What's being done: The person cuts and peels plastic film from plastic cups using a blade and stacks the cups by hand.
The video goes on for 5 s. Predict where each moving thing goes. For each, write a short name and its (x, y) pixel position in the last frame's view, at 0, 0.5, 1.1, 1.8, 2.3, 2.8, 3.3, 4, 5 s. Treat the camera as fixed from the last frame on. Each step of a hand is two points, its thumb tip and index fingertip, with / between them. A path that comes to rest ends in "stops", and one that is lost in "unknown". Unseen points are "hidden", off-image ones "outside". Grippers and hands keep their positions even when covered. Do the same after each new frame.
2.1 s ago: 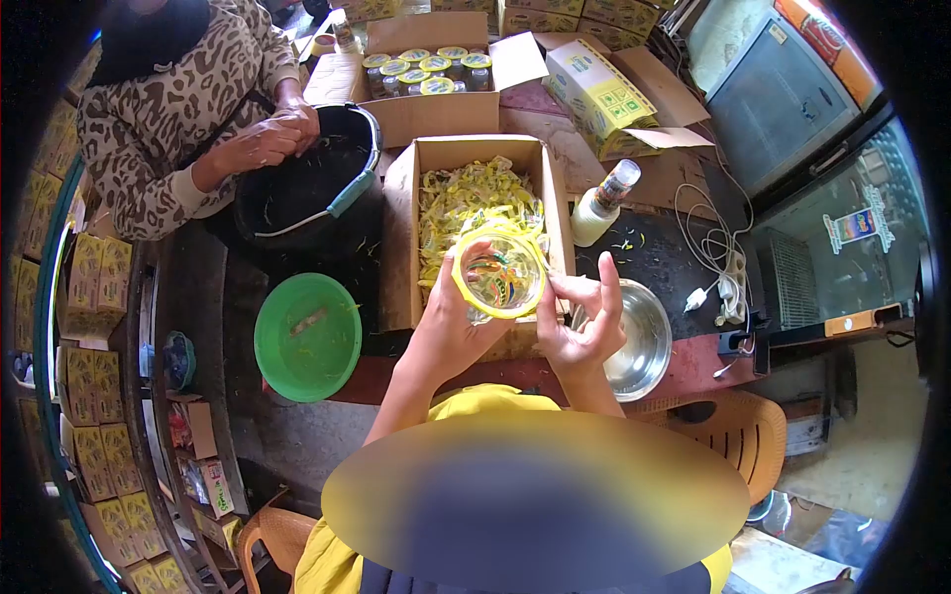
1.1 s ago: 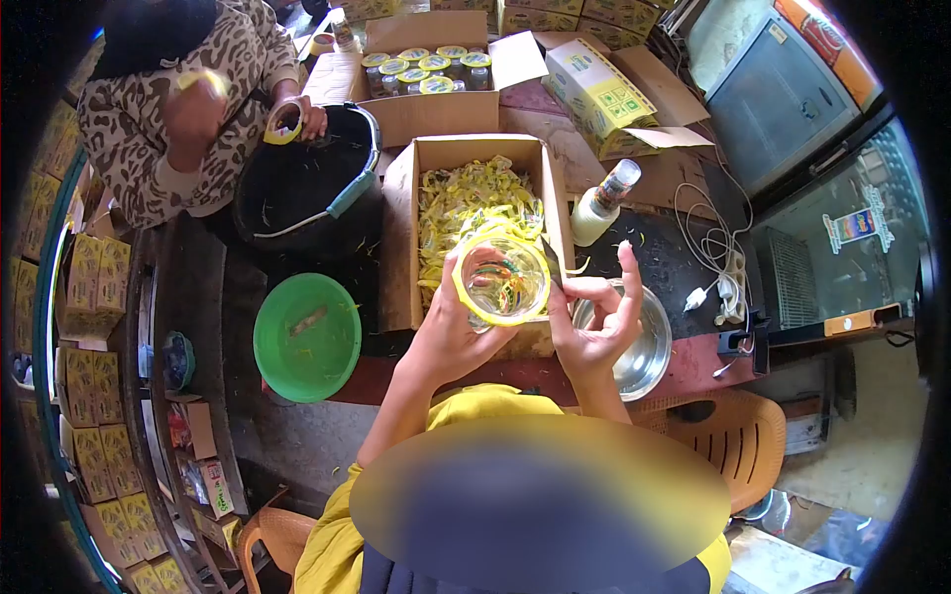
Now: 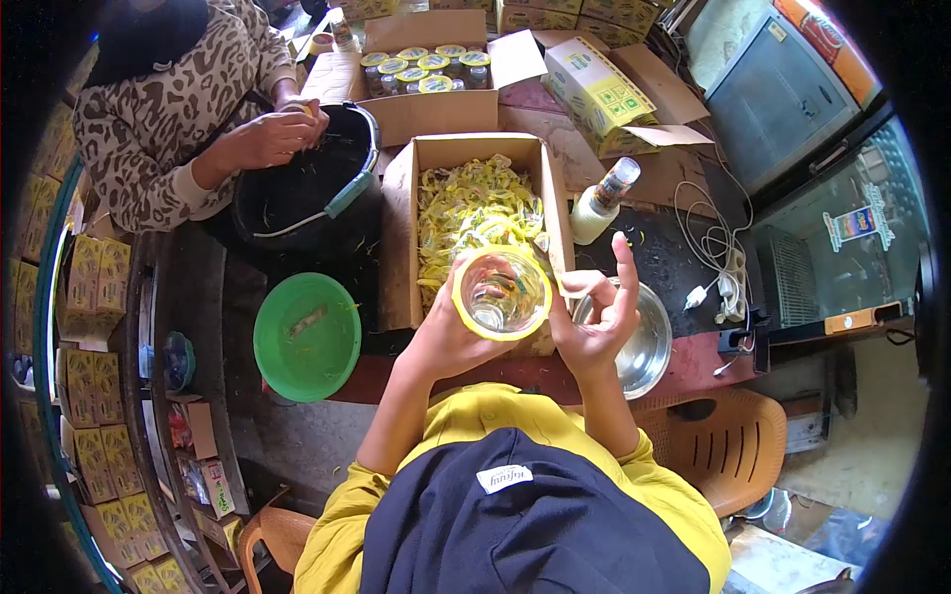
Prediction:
clear plastic cup with yellow rim: (502, 296) (497, 302) (504, 294) (490, 280) (501, 291) (500, 277) (494, 282) (500, 282) (505, 287)
small metal blade: (545, 266) (527, 284) (544, 251) (549, 277) (551, 264) (558, 265) (556, 284) (554, 270) (555, 270)
left hand: (524, 334)/(501, 257) (513, 345)/(493, 258) (518, 342)/(505, 261) (520, 325)/(490, 250) (521, 329)/(494, 262) (519, 320)/(496, 248) (520, 321)/(485, 252) (530, 322)/(477, 256) (512, 331)/(504, 256)
right hand: (549, 285)/(617, 235) (563, 288)/(595, 260) (546, 274)/(615, 207) (539, 301)/(630, 259) (543, 292)/(631, 245) (551, 291)/(634, 247) (546, 306)/(633, 265) (547, 294)/(632, 257) (555, 287)/(634, 241)

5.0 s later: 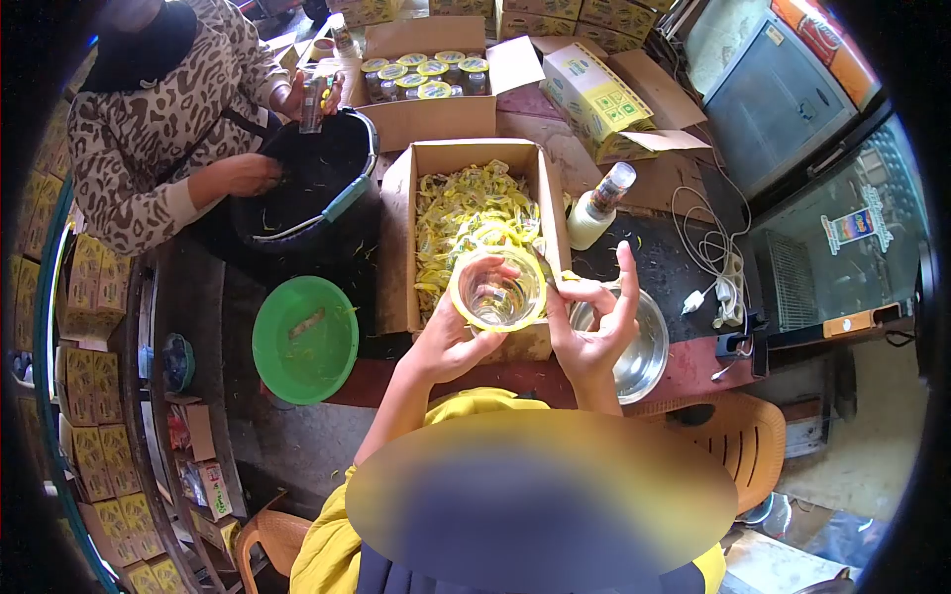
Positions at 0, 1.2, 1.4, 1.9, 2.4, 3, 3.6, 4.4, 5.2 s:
clear plastic cup with yellow rim: (498, 290) (483, 281) (474, 276) (483, 283) (482, 281) (489, 290) (485, 269) (493, 280) (491, 286)
small metal blade: (547, 272) (530, 254) (531, 265) (532, 258) (537, 268) (526, 267) (535, 259) (532, 248) (540, 273)
left hand: (505, 333)/(497, 259) (510, 321)/(492, 255) (504, 313)/(479, 245) (513, 322)/(491, 254) (512, 323)/(490, 254) (507, 332)/(479, 254) (502, 311)/(478, 238) (501, 324)/(492, 250) (487, 323)/(485, 257)
right hand: (548, 289)/(626, 243) (533, 276)/(614, 223) (526, 292)/(613, 244) (526, 288)/(608, 243) (532, 297)/(618, 251) (552, 286)/(604, 248) (538, 286)/(612, 232) (535, 270)/(612, 215) (537, 299)/(629, 248)

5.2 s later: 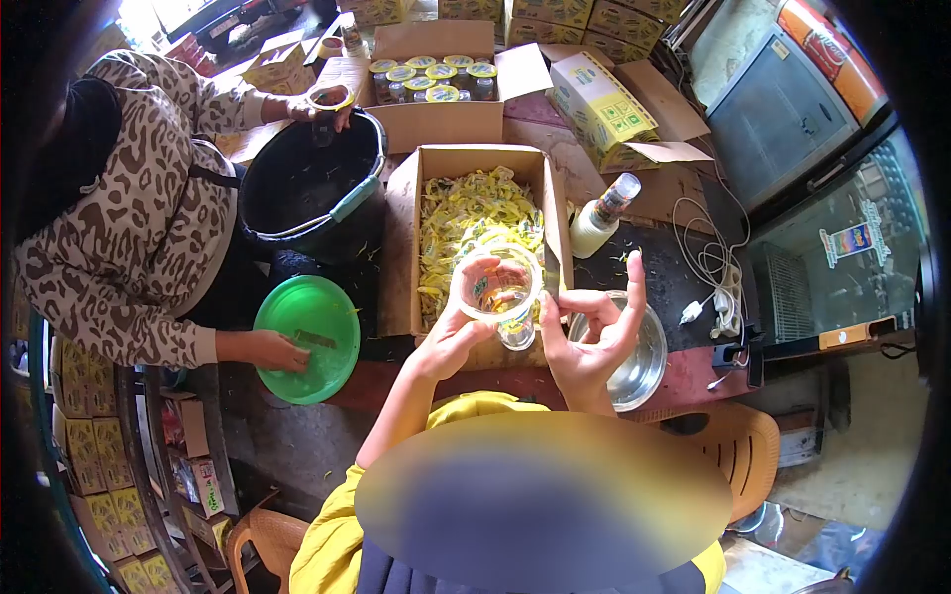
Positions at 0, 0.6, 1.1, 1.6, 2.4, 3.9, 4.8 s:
clear plastic cup with yellow rim: (501, 288) (499, 288) (500, 290) (509, 301) (498, 304) (498, 304) (510, 312)
small metal blade: (551, 276) (550, 282) (552, 283) (555, 281) (549, 294) (553, 299) (561, 295)
left hand: (496, 324)/(495, 259) (515, 329)/(496, 252) (514, 331)/(492, 261) (516, 340)/(506, 277) (507, 344)/(492, 270) (505, 347)/(497, 268) (511, 354)/(504, 279)
right hand: (547, 302)/(638, 254) (547, 310)/(567, 287) (547, 310)/(559, 300) (554, 304)/(563, 291) (549, 318)/(560, 305) (546, 322)/(560, 314) (551, 317)/(565, 305)

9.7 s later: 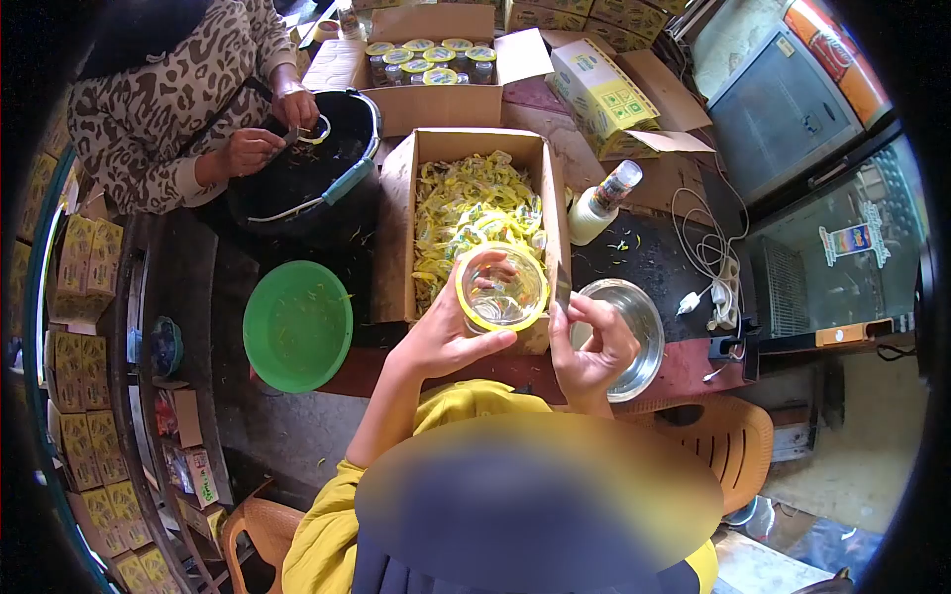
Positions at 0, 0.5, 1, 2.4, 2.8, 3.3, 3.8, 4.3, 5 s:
small metal blade: (562, 287) (558, 280) (563, 279) (553, 278) (548, 270) (551, 278) (548, 269) (549, 285) (553, 254)
left hand: (514, 339)/(500, 254) (523, 347)/(507, 261) (521, 351)/(511, 265) (519, 332)/(501, 261) (515, 343)/(505, 271) (513, 328)/(495, 254) (514, 338)/(507, 266) (511, 334)/(500, 256) (504, 302)/(499, 241)
right hand: (558, 308)/(569, 298) (556, 305)/(564, 296) (554, 304)/(568, 291) (549, 304)/(562, 286) (548, 298)/(557, 278) (549, 300)/(559, 288) (551, 293)/(559, 276) (552, 306)/(557, 295) (548, 282)/(564, 264)

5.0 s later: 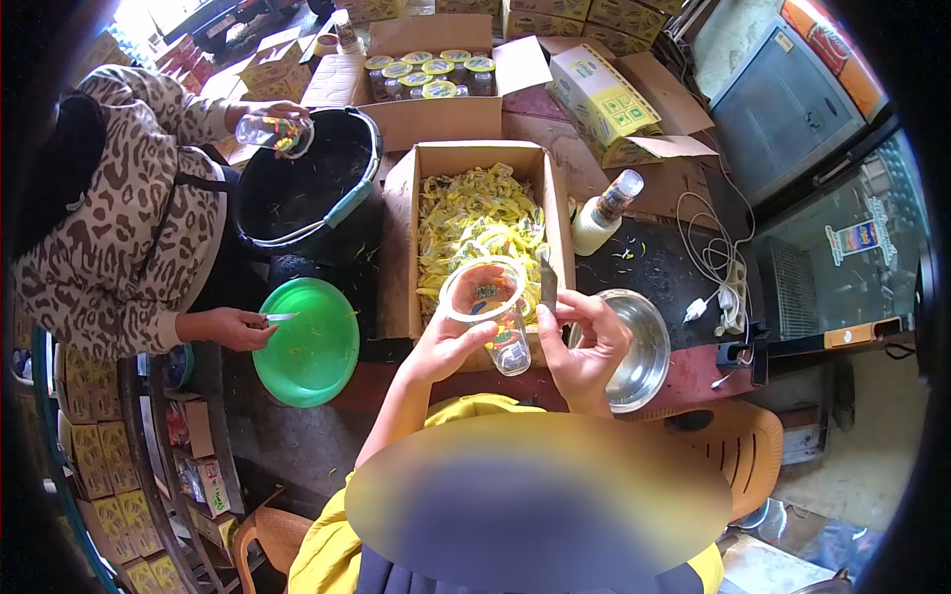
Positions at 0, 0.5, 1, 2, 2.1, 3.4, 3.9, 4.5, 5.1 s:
clear plastic cup with yellow rim: (490, 306) (480, 295) (484, 308) (488, 335) (489, 337) (494, 322) (494, 307) stops
small metal blade: (547, 284) (527, 303) (519, 308) (524, 340) (523, 340) (550, 308) (548, 279) (535, 261) (534, 256)
left hand: (499, 332)/(495, 268) (504, 339)/(482, 261) (500, 349)/(483, 269) (503, 373)/(488, 297) (503, 374)/(487, 299) (506, 358)/(492, 281) (510, 339)/(489, 272) stops
right hand: (543, 312)/(558, 294) (550, 327)/(546, 312) (550, 333)/(541, 315) (548, 356)/(541, 353) (548, 359)/(541, 354) (558, 324)/(561, 321) (560, 306)/(563, 296) (539, 291)/(543, 284) (541, 281)/(547, 284)

